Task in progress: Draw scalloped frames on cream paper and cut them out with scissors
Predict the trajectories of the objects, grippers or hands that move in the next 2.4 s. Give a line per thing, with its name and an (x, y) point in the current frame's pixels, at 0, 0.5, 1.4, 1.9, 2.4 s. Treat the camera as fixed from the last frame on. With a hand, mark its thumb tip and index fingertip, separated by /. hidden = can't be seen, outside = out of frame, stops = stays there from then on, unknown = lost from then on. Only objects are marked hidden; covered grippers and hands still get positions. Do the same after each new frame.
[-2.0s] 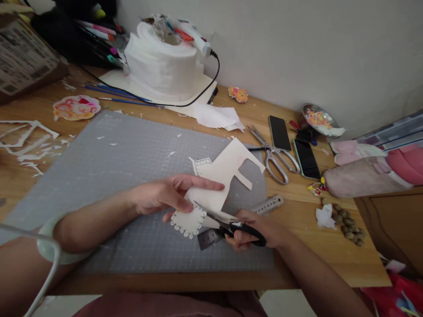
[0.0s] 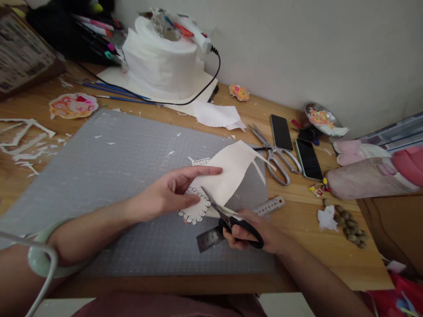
cream paper with scalloped frame drawing: (220, 179) (230, 164) (226, 166) (204, 158) (208, 164)
black-handled scissors: (227, 218) (231, 203) (230, 212) (234, 193) (238, 194)
left hand: (207, 199)/(221, 172) (205, 174)/(203, 162) (210, 185)/(213, 168) (199, 165)/(189, 145) (203, 170)/(197, 151)
right hand: (231, 230)/(240, 244) (233, 207)/(228, 227) (224, 222)/(233, 237) (241, 202)/(235, 183) (289, 159)/(285, 157)

